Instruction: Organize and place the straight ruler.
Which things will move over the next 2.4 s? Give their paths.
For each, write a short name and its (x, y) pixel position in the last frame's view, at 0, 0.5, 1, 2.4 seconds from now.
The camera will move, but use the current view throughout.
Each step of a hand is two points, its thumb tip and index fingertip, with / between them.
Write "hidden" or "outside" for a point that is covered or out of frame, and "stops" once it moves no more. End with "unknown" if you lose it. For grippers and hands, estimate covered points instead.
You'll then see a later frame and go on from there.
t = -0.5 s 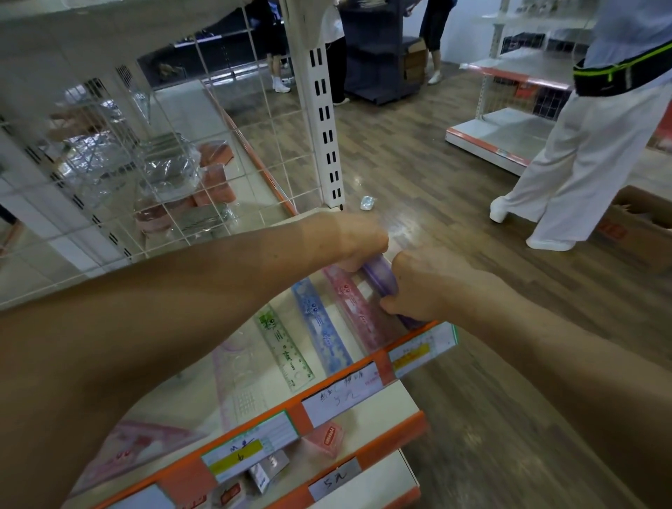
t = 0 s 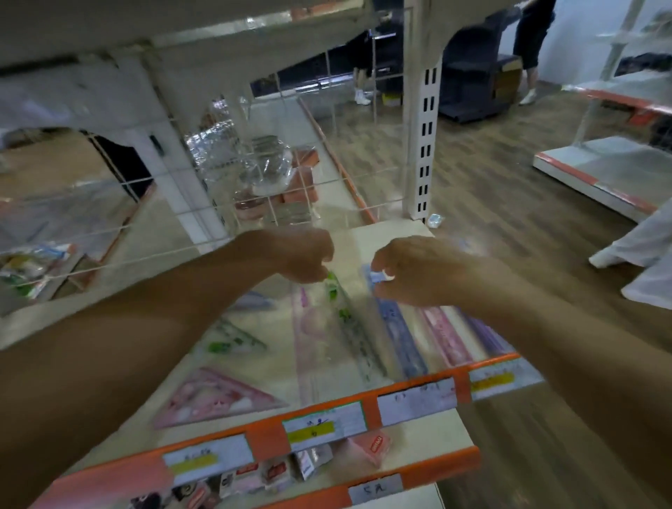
left hand: (329, 268)/(334, 251) (316, 354)/(317, 306) (318, 363)/(322, 301) (333, 364)/(323, 311)
right hand: (373, 285)/(370, 269) (331, 347)/(335, 312) (348, 347)/(338, 315) (342, 358)/(349, 325)

